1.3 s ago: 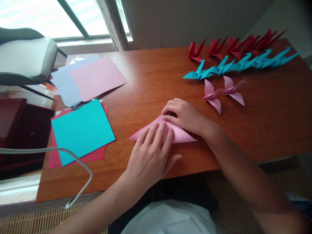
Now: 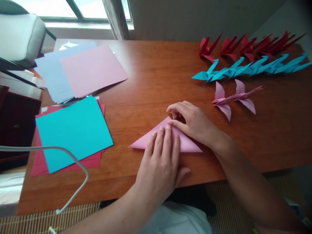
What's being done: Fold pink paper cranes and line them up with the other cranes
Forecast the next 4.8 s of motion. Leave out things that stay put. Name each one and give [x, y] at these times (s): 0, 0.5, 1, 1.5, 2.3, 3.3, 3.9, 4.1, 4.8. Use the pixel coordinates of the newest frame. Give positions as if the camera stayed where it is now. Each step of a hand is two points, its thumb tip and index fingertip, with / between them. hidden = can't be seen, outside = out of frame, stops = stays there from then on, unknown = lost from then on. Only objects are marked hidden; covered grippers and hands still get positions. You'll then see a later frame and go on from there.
left hand: [188, 168]/[177, 135] [189, 169]/[177, 135] [189, 176]/[173, 140] [189, 183]/[172, 145] [188, 193]/[178, 148] [187, 195]/[190, 151] [188, 193]/[189, 151] [186, 192]/[189, 152] [186, 191]/[187, 151]
right hand: [170, 119]/[169, 117] [170, 119]/[170, 120] [169, 120]/[170, 120] [169, 120]/[170, 120] [169, 120]/[170, 120] [176, 131]/[173, 125] [192, 150]/[187, 140] [194, 150]/[190, 138] [189, 147]/[178, 142]

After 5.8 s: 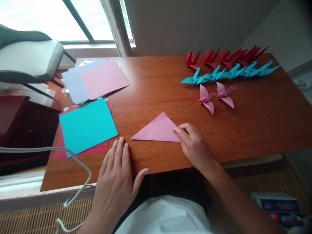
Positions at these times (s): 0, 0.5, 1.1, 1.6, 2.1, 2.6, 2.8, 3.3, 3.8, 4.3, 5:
pink origami paper sheet: [161, 130] [162, 130] [162, 131] [163, 131] [164, 130] [165, 140] [161, 140] [158, 130] [162, 137] [163, 136] [160, 127]
left hand: [147, 168]/[130, 142] [155, 166]/[148, 143] [145, 162]/[139, 144] [155, 160]/[152, 139] [154, 157]/[154, 137] [164, 158]/[159, 132] [165, 150]/[159, 128] [148, 133]/[145, 128] [150, 147]/[160, 135] [165, 163]/[166, 132] [151, 139]/[153, 140]
right hand: [181, 135]/[171, 129] [181, 135]/[171, 130] [180, 133]/[174, 130] [169, 118]/[163, 110] [171, 116]/[167, 115] [167, 130]/[162, 119] [162, 146]/[156, 124] [174, 132]/[176, 118] [177, 131]/[174, 117] [183, 144]/[164, 141] [175, 133]/[170, 130]

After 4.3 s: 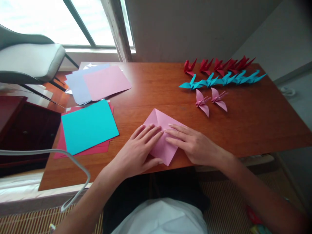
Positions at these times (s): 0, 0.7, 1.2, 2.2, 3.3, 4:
pink origami paper sheet: [162, 136] [159, 127] [160, 126] [161, 127] [163, 129] [163, 129]
left hand: [163, 162]/[164, 133] [151, 139]/[153, 140] [167, 148]/[166, 128] [175, 150]/[169, 127] [174, 149]/[171, 130] [174, 149]/[171, 130]
right hand: [180, 144]/[163, 141] [173, 133]/[168, 130] [171, 126]/[168, 115] [166, 112]/[159, 113] [167, 114]/[163, 113] [167, 115]/[163, 113]

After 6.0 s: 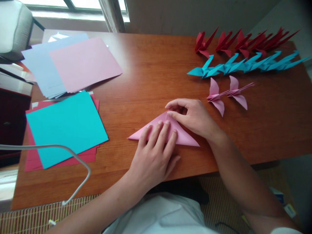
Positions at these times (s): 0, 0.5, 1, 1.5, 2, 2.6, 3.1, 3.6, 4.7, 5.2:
pink origami paper sheet: [165, 131] [165, 124] [164, 123] [164, 121] [166, 121] [167, 124] [168, 124] [164, 125] stops
left hand: [178, 156]/[175, 132] [181, 149]/[174, 124] [179, 146]/[172, 123] [171, 135]/[172, 126] [166, 130]/[171, 125] [166, 135]/[171, 125] [165, 135]/[171, 124] [137, 140]/[145, 122] [171, 168]/[165, 139] [152, 164]/[142, 136]
right hand: [171, 113]/[165, 110] [168, 108]/[163, 107] [166, 106]/[162, 107] [173, 117]/[171, 118] [173, 126]/[172, 124] [183, 133]/[176, 120] [191, 140]/[179, 128] [180, 143]/[171, 130] [176, 157]/[173, 138] [175, 156]/[176, 137]

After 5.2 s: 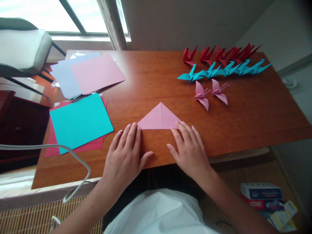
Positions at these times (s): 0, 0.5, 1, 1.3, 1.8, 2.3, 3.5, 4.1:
pink origami paper sheet: [160, 118] [161, 119] [165, 115] [163, 114] [151, 132] [156, 132] [158, 134] [159, 124]
left hand: [149, 151]/[141, 126] [149, 150]/[141, 127] [148, 151]/[145, 129] [159, 142]/[153, 122] [137, 140]/[131, 114] [135, 140]/[140, 131] [137, 142]/[151, 136] [141, 134]/[145, 125]
right hand: [169, 145]/[169, 128] [176, 143]/[179, 128] [182, 133]/[182, 122] [174, 124]/[174, 110] [150, 158]/[145, 146] [171, 140]/[168, 127] [183, 139]/[168, 137] [180, 126]/[177, 121]

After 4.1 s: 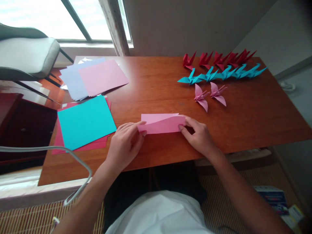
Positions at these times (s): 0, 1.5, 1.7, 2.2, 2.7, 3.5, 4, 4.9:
pink origami paper sheet: [161, 124] [164, 122] [164, 124] [165, 121] stops
left hand: [144, 133]/[147, 125] [176, 147]/[171, 125] [161, 127]/[155, 106] [153, 118]/[148, 117] [152, 118]/[147, 116] [153, 117]/[148, 116] [151, 116]/[148, 111] [150, 116]/[148, 113]
right hand: [181, 126]/[178, 121] [178, 117]/[179, 117] [176, 118]/[177, 118] [178, 112]/[180, 113] [180, 110]/[181, 111] [182, 111]/[183, 111] stops

